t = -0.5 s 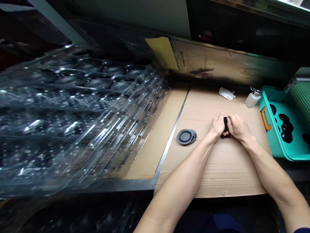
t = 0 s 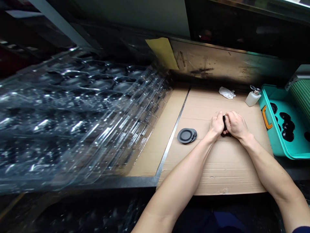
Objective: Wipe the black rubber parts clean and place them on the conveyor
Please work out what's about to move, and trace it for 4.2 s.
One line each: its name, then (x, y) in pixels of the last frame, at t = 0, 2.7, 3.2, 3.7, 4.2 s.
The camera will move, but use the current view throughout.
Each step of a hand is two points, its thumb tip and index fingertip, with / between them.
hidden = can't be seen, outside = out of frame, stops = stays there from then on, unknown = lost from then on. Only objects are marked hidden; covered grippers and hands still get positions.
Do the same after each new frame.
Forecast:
black round rubber cap: (225, 124) (224, 111) (219, 110) (220, 113) (226, 124)
left hand: (221, 110)/(227, 125) (218, 107)/(225, 101) (211, 105)/(224, 107) (214, 107)/(226, 108) (225, 113)/(229, 123)
right hand: (226, 118)/(225, 120) (244, 113)/(242, 114) (243, 114)/(242, 114) (242, 116)/(240, 114) (229, 120)/(227, 120)

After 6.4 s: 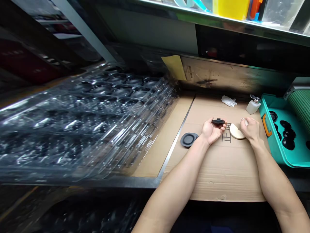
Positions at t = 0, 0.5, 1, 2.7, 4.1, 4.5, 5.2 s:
black round rubber cap: (218, 122) (222, 121) (223, 122) (210, 110) stops
black round rubber cap: hidden hidden hidden (273, 109) hidden (223, 122) (226, 125)
cream half-round sponge: (236, 132) (236, 132) (236, 132) (236, 132) (222, 122) (230, 121) (233, 131)
left hand: (214, 118)/(223, 119) (221, 115)/(222, 115) (231, 127)/(220, 111) (268, 105)/(263, 104) (219, 117)/(227, 116) (220, 116)/(228, 115) (224, 117)/(230, 118)
right hand: (243, 120)/(242, 122) (247, 121)/(247, 124) (247, 121)/(246, 124) (243, 124)/(242, 122) (223, 125)/(222, 118) (227, 125)/(230, 116) (230, 128)/(231, 127)

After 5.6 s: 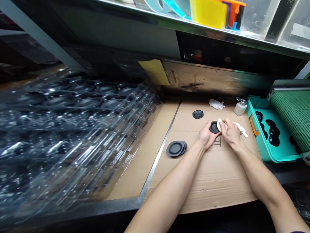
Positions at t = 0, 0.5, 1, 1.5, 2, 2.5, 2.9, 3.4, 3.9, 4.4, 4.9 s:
black round rubber cap: (215, 127) (214, 129) (212, 129) (207, 125) (207, 126) (216, 133) (217, 136) (217, 136) (218, 136) (218, 136) (207, 128)
small white cloth: (241, 129) (241, 129) (241, 129) (239, 128) (233, 121) (219, 125) (219, 125) (219, 125) (219, 125) (220, 126) (230, 123)
left hand: (209, 121)/(216, 121) (210, 122)/(217, 121) (208, 122)/(214, 121) (202, 120)/(207, 117) (201, 120)/(214, 120) (212, 120)/(221, 131) (216, 122)/(222, 134) (216, 122)/(221, 135) (217, 123)/(221, 136) (217, 124)/(221, 135) (204, 125)/(214, 125)
right hand: (218, 125)/(219, 124) (217, 123)/(220, 123) (216, 125)/(220, 123) (231, 120)/(229, 124) (232, 122)/(231, 122) (219, 128)/(217, 128) (220, 129)/(219, 131) (221, 129)/(220, 132) (222, 129)/(220, 132) (222, 130)/(220, 133) (228, 123)/(227, 125)

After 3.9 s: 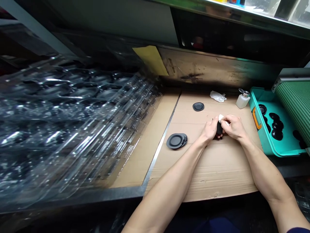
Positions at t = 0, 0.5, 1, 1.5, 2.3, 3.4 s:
black round rubber cap: (219, 129) (219, 129) (208, 121) (208, 121) (216, 120) (178, 139)
small white cloth: (221, 118) (221, 119) (232, 116) (237, 116) (237, 116) (235, 119)
left hand: (218, 116)/(223, 129) (219, 116)/(223, 129) (206, 117)/(215, 118) (203, 116)/(214, 116) (224, 124)/(214, 106) (183, 134)/(176, 129)
right hand: (223, 122)/(221, 125) (223, 123)/(222, 126) (230, 116)/(229, 118) (236, 115)/(236, 117) (236, 116)/(236, 117) (234, 119)/(233, 118)

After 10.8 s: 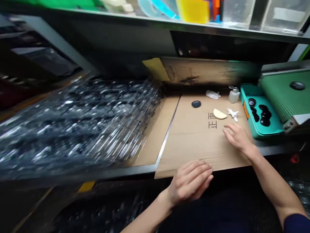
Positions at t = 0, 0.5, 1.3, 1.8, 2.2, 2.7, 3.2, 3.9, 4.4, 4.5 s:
black round rubber cap: (297, 85) (297, 85) (211, 107) (203, 114) (206, 113) (204, 113) (203, 113) (206, 114) (206, 114) (203, 115)
cream half-round sponge: (219, 114) (219, 113) (217, 112) (208, 111) (211, 107) (211, 109) (211, 114) (211, 119) (210, 114) (206, 114)
left hand: (209, 176)/(215, 176) (278, 96)/(280, 88) (214, 107)/(212, 104) (202, 107)/(206, 107) (204, 109)/(209, 107) (201, 108)/(207, 106) (201, 106)/(207, 105) (203, 108)/(210, 108) stops

